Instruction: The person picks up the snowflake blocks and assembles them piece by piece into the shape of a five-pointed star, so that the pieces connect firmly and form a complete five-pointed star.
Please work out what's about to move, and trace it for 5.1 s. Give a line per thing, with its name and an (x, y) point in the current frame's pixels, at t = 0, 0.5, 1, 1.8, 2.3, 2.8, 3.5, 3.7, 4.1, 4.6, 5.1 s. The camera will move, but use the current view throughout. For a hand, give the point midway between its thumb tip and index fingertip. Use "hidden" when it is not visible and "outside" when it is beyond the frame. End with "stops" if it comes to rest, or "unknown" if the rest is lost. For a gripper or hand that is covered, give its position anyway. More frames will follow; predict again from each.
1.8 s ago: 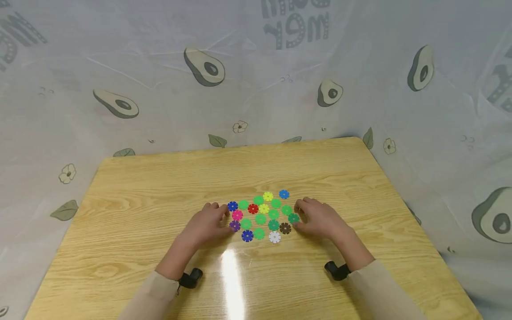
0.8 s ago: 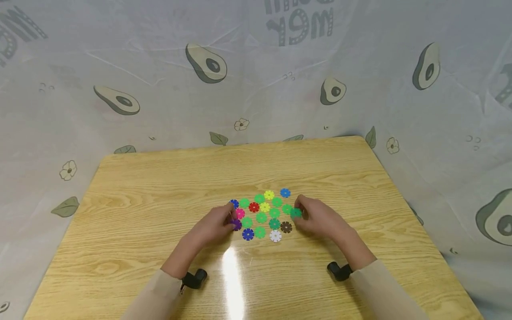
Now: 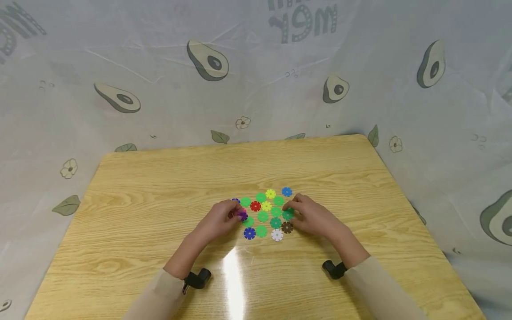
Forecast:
purple snowflake block: (244, 217) (243, 216) (246, 214) (255, 212) (255, 212) (252, 205) (250, 202) (250, 203) (253, 203) (259, 201) (260, 202)
teal snowflake block: (288, 214) (289, 215) (291, 211) (267, 212) (267, 213) (261, 203) (261, 200) (260, 200) (263, 200) (270, 198) (269, 200)
brown snowflake block: (287, 228) (287, 228) (287, 228) (287, 228) (287, 228) (287, 228) (288, 228) (288, 228) (286, 206) (276, 203) (273, 205)
left hand: (247, 217) (245, 217) (250, 216) (259, 214) (260, 215) (257, 207) (255, 205) (254, 206) (258, 205) (264, 203) (265, 205)
right hand: (292, 216) (293, 217) (292, 214) (269, 215) (268, 215) (283, 213) (290, 231) (291, 230) (288, 208) (280, 205) (275, 207)

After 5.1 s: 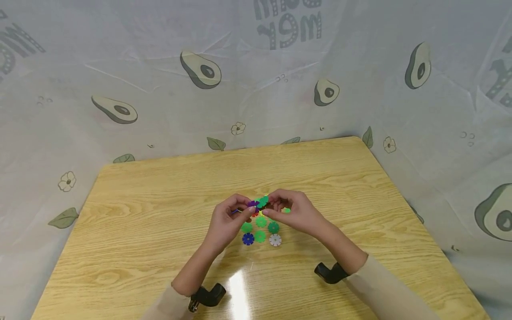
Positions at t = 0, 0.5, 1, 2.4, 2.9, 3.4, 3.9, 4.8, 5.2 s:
purple snowflake block: (254, 204) (250, 205) (254, 202) (229, 188) stops
teal snowflake block: (263, 202) (260, 203) (262, 198) (233, 183) stops
brown snowflake block: (266, 207) (263, 208) (264, 201) (236, 188) stops
dark blue snowflake block: (232, 210) (232, 210) (232, 210) (232, 210) (232, 210) (231, 208) (253, 206) (254, 214) (245, 205)
green snowflake block: (287, 211) hidden hidden (291, 210) (291, 212) (280, 200) (271, 203) (264, 212) (256, 201)
left hand: (259, 207) (258, 209) (262, 204) (235, 191) (231, 200) (237, 208) (257, 203) (260, 211) (251, 200)
right hand: (269, 209) (264, 211) (267, 205) (294, 210) (295, 212) (284, 202) (276, 204) (266, 214) (274, 202)

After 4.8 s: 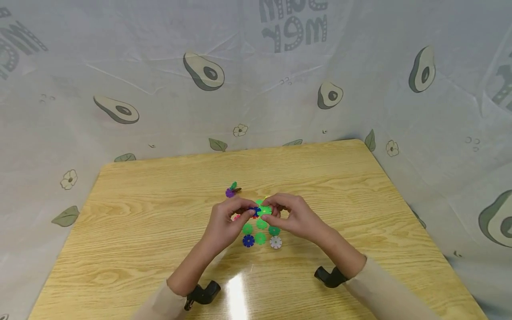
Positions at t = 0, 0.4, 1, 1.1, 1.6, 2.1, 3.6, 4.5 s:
dark blue snowflake block: (256, 212) (247, 202) (239, 203) (240, 204) (241, 205) (247, 202) (250, 198) (222, 206)
green snowflake block: (266, 211) (257, 200) (247, 204) (248, 203) (250, 201) (254, 196) (256, 191) (226, 199)
light blue snowflake block: (285, 198) (285, 198) (285, 198) (285, 198) (284, 198) (267, 200) (259, 197) (230, 204)
left hand: (261, 210) (253, 200) (244, 200) (243, 201) (245, 203) (251, 201) (258, 199) (229, 207)
right hand: (268, 214) (276, 202) (292, 199) (289, 200) (286, 199) (270, 202) (265, 199) (284, 210)

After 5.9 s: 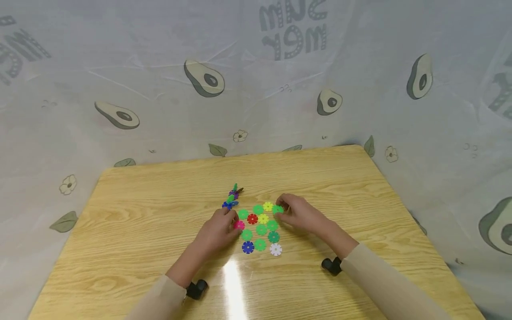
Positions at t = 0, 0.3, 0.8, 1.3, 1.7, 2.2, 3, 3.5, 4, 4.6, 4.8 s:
pink snowflake block: (240, 226) (240, 226) (243, 216) (252, 212) (253, 212) (252, 212) (244, 208) (246, 207) stops
green snowflake block: (278, 210) (276, 203) (271, 206) (265, 212) (265, 212) (263, 212) (255, 207) (257, 205) stops
green snowflake block: (273, 226) (273, 226) (273, 226) (273, 226) (273, 226) (273, 226) (273, 226) (272, 227) (271, 215) (266, 208) (265, 209)
left hand: (243, 226) (243, 227) (246, 215) (255, 212) (257, 212) (257, 212) (247, 207) (249, 207) stops
right hand: (281, 211) (280, 205) (274, 209) (268, 215) (267, 215) (264, 215) (281, 220) (276, 228) (276, 217) (268, 209) (267, 210)

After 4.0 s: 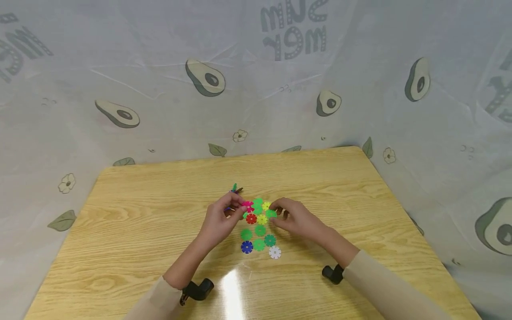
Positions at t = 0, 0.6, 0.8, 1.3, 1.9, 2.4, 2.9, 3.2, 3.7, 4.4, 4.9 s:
pink snowflake block: (247, 206) (249, 205) (249, 205) (249, 206) (251, 202) (255, 198) (250, 198) (251, 200) stops
green snowflake block: (258, 204) (259, 200) (258, 201) (259, 204) (260, 198) (262, 200) (255, 192) stops
green snowflake block: (271, 214) (266, 206) (265, 208) (263, 210) (263, 205) (266, 202) (258, 196) stops
white snowflake block: (274, 252) (274, 252) (274, 252) (274, 252) (274, 252) (274, 252) (274, 252) (274, 253) (274, 255) (275, 233) (276, 218)
left hand: (251, 207) (252, 205) (252, 206) (253, 208) (258, 205) (260, 200) (256, 201) (255, 204) (255, 204) (247, 216) (245, 210)
right hand: (275, 216) (268, 208) (266, 210) (266, 215) (266, 209) (269, 205) (278, 244) (279, 255) (278, 257) (280, 235) (279, 219)

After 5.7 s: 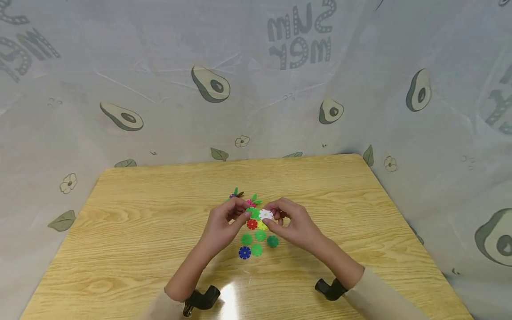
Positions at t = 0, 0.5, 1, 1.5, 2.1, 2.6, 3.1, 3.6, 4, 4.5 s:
white snowflake block: (266, 215) (266, 215) (264, 210) (256, 205) (254, 200) (255, 200) (261, 204) (262, 206) (262, 206) (262, 200)
green snowflake block: (254, 212) (255, 210) (254, 208) (245, 206) (247, 205) (248, 206) (253, 208) (254, 210) (255, 210) (254, 206)
teal snowflake block: (273, 241) (273, 241) (273, 241) (273, 241) (274, 249) (273, 226) (268, 215) (267, 216) (266, 216) (264, 208)
left hand: (255, 212) (257, 211) (256, 208) (248, 203) (248, 202) (250, 203) (255, 207) (256, 208) (257, 207) (258, 204)
right hand: (269, 217) (268, 218) (266, 213) (280, 235) (277, 246) (278, 226) (272, 214) (270, 213) (269, 213) (269, 209)

